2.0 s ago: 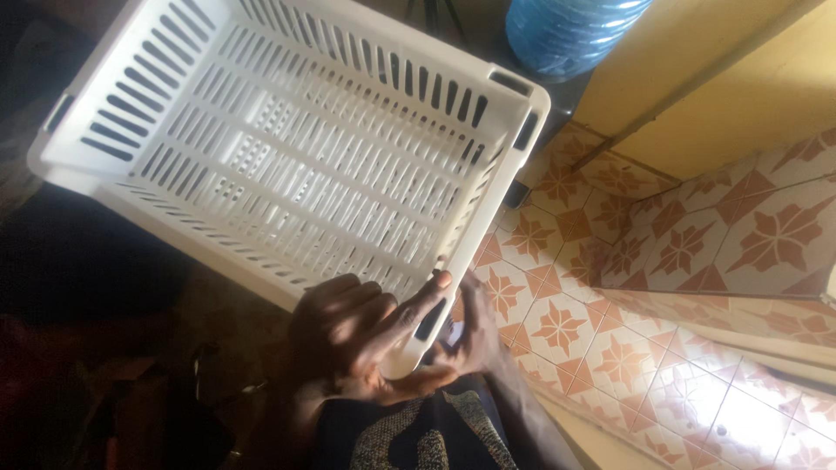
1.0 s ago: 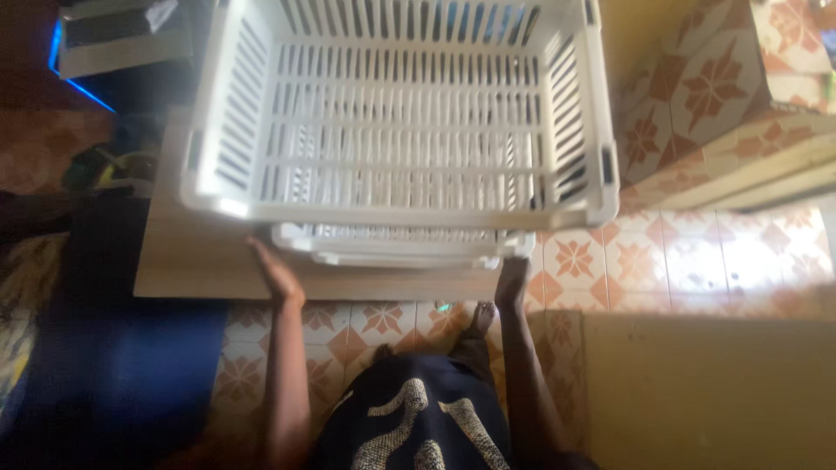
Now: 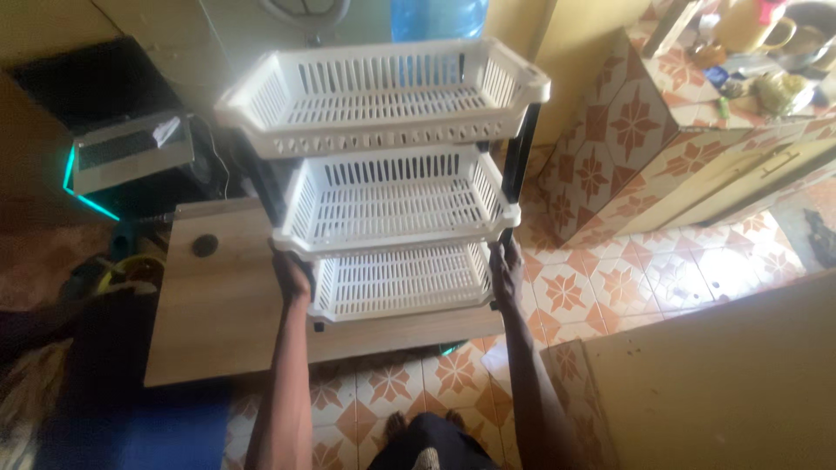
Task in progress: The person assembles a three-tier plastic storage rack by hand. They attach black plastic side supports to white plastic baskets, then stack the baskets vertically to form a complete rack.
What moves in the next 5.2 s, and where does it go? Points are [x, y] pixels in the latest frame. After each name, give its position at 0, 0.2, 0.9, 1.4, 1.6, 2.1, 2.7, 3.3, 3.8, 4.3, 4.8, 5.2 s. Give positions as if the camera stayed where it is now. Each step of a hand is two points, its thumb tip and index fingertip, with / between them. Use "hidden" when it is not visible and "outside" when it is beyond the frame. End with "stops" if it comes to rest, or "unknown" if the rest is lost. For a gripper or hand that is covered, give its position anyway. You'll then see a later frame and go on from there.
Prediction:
three-tier white plastic basket rack with black supports: [395, 198] [394, 192] [372, 201] [381, 209] [399, 204] [418, 211] [419, 200] [391, 171] [390, 180] [351, 215] [374, 212] [370, 212]
left hand: [274, 244]/[291, 233] [273, 238]/[297, 234] [349, 315]/[350, 307] [439, 303]/[430, 295] [397, 309]/[359, 299] [392, 290]/[344, 250] [345, 270]/[361, 258] [439, 274]/[423, 258] [293, 268]/[312, 265] [224, 280]/[242, 268] [250, 265]/[263, 261] [252, 268]/[267, 266]
right hand: [496, 241]/[496, 230] [498, 241]/[496, 233] [424, 287]/[424, 272] [443, 293]/[442, 280] [466, 281]/[459, 275] [494, 252]/[479, 258] [497, 245]/[482, 249] [452, 281]/[454, 253] [460, 253]/[454, 259] [485, 248]/[472, 252] [498, 244]/[487, 243] [505, 236]/[491, 237]

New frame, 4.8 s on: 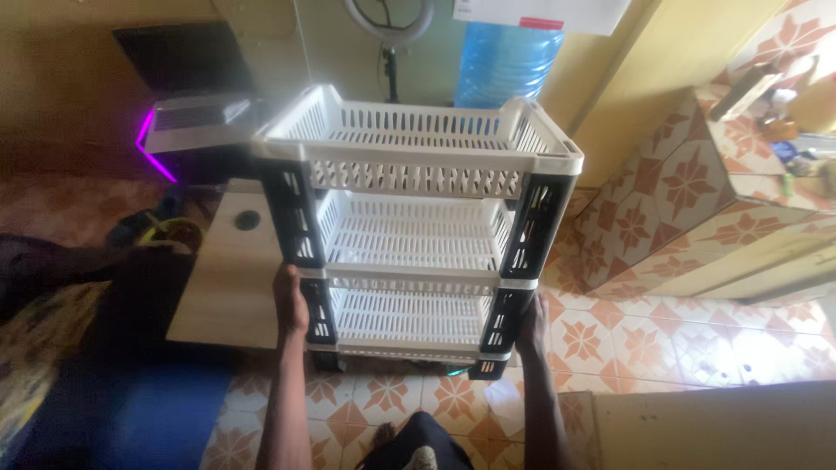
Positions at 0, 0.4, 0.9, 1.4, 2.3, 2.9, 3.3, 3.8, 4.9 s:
three-tier white plastic basket rack with black supports: [413, 238] [409, 237] [381, 226] [385, 212] [437, 248] [416, 226] [392, 206] [402, 215] [406, 226]
left hand: [290, 268]/[302, 266] [291, 272]/[304, 271] [337, 334]/[322, 313] [406, 344]/[387, 318] [362, 316]/[357, 336] [423, 333]/[416, 330] [475, 332]/[469, 313] [294, 267]/[282, 268] [290, 259]/[269, 247]
right hand: [530, 295]/[518, 291] [538, 287]/[524, 286] [454, 305]/[449, 300] [406, 345]/[425, 307] [509, 329]/[502, 298] [512, 271]/[533, 265] [430, 328]/[472, 277] [439, 318]/[482, 268] [502, 299]/[504, 283]

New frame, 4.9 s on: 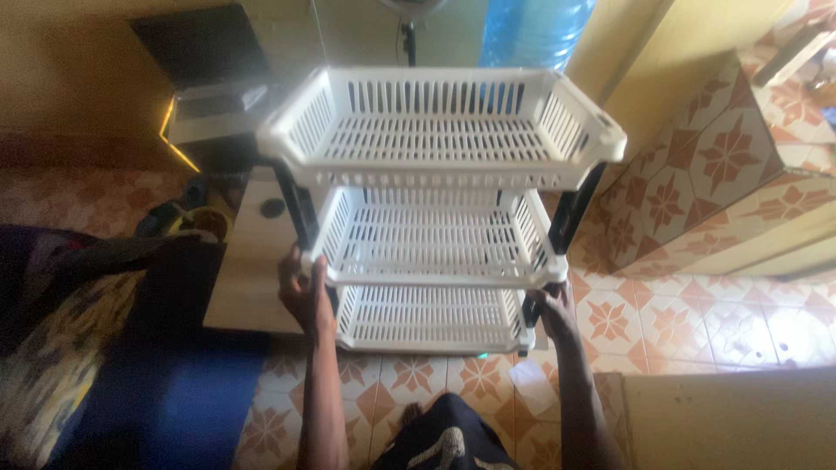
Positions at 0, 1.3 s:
three-tier white plastic basket rack with black supports: [434, 222] [438, 200]
left hand: [323, 259]/[301, 248] [353, 318]/[322, 307]
right hand: [535, 294]/[536, 277] [521, 310]/[548, 291]

